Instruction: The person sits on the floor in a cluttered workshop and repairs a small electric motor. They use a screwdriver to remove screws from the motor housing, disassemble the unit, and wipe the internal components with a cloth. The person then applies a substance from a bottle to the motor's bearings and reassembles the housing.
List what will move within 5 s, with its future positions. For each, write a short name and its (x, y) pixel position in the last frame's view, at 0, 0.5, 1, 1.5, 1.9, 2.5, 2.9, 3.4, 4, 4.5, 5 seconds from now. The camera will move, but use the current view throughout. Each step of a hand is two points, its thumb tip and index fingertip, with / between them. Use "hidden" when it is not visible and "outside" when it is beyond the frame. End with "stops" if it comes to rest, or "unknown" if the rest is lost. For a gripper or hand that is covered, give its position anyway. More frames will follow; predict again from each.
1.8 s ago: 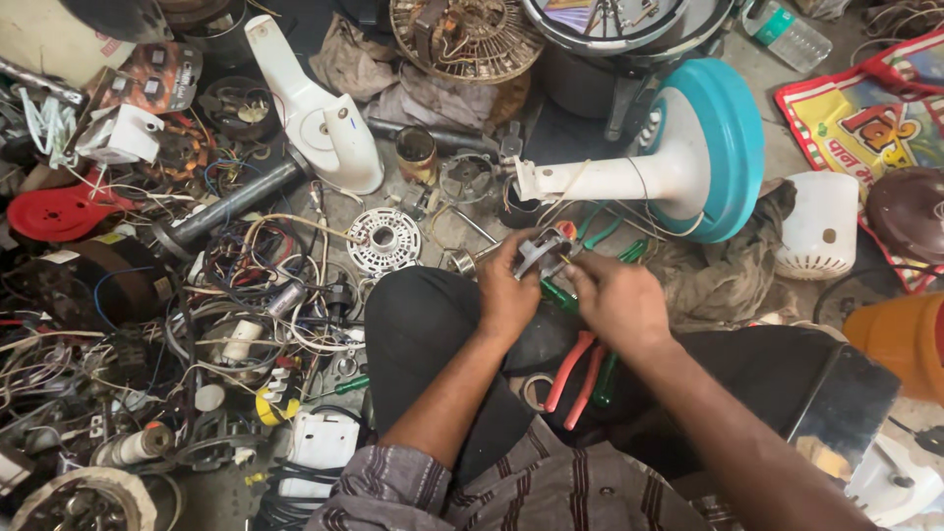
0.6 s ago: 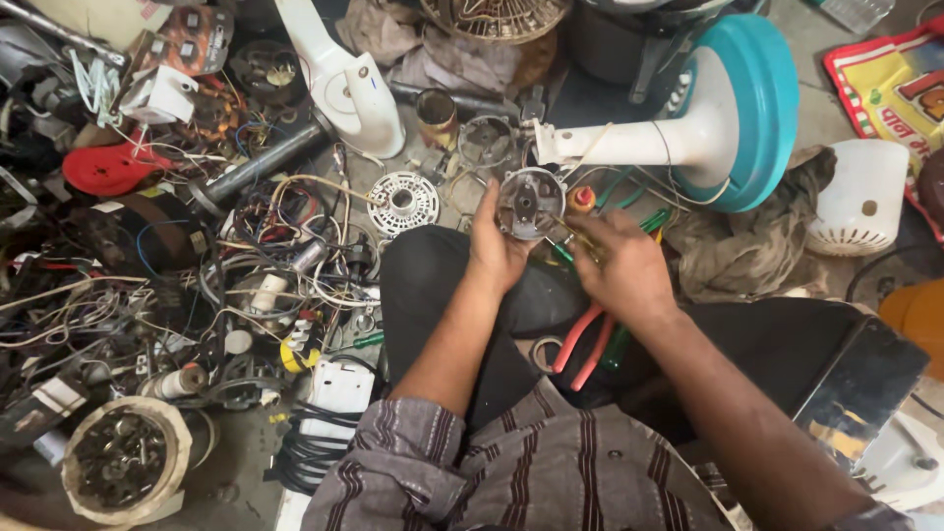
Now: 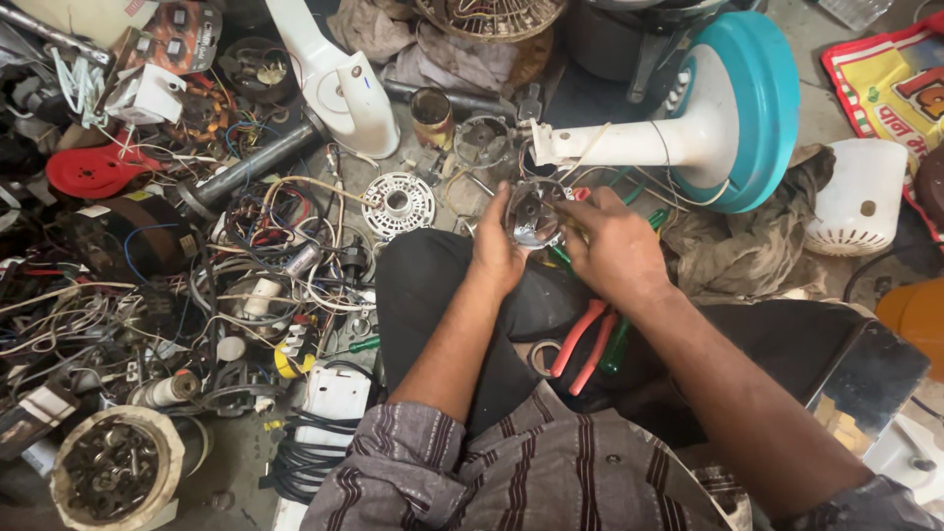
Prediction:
round metal motor end cover: (535, 214) (537, 216) (546, 235) (545, 228) (541, 230) (526, 212) (524, 213) (528, 215) (541, 227) stops
small yellow-handled screwdriver: (572, 227) hidden hidden hidden hidden (571, 244) (556, 249) (557, 250) hidden hidden hidden
left hand: (503, 187)/(531, 186) (514, 198)/(534, 192) (524, 216)/(545, 209) (523, 213)/(542, 200) (518, 213)/(538, 201) (492, 189)/(519, 185) (491, 184)/(523, 183) (496, 186)/(527, 184) (517, 201)/(544, 191) (507, 201)/(534, 188) (510, 204)/(538, 189)
right hand: (568, 231)/(561, 207) (573, 234)/(567, 217) (576, 252)/(580, 240) (579, 249)/(581, 232) (560, 239)/(564, 230) (566, 248)/(568, 233) (557, 259)/(546, 230) (554, 261)/(541, 236) (565, 268)/(558, 256) (558, 267)/(546, 248) (551, 257)/(558, 255)

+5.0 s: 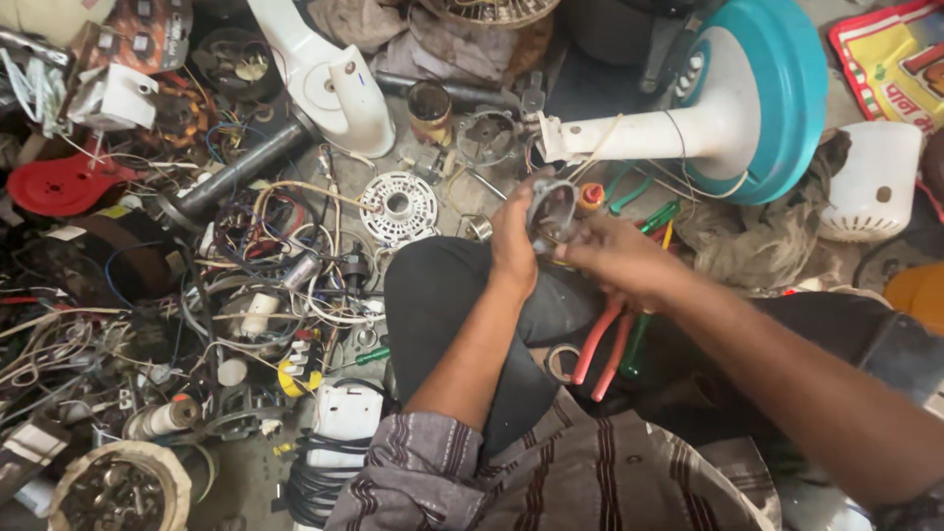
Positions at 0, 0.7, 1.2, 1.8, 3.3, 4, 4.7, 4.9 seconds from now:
round metal motor end cover: (552, 215) (548, 202) (553, 203) (544, 210) (560, 223) (559, 219) (562, 217) (581, 219)
small yellow-handled screwdriver: hidden (558, 239) (560, 237) (592, 247) (585, 267) (616, 267) (652, 266) (648, 259)
left hand: (521, 197)/(548, 178) (523, 190)/(545, 172) (530, 195)/(550, 174) (508, 186)/(533, 183) (535, 202)/(561, 189) (534, 205)/(561, 188) (520, 181)/(569, 178) (533, 183)/(594, 181)
right hand: (566, 251)/(573, 247) (573, 251)/(565, 229) (559, 237)/(556, 229) (586, 255)/(577, 226) (568, 244)/(569, 243) (567, 246)/(556, 244) (689, 290)/(689, 265) (681, 303)/(686, 268)

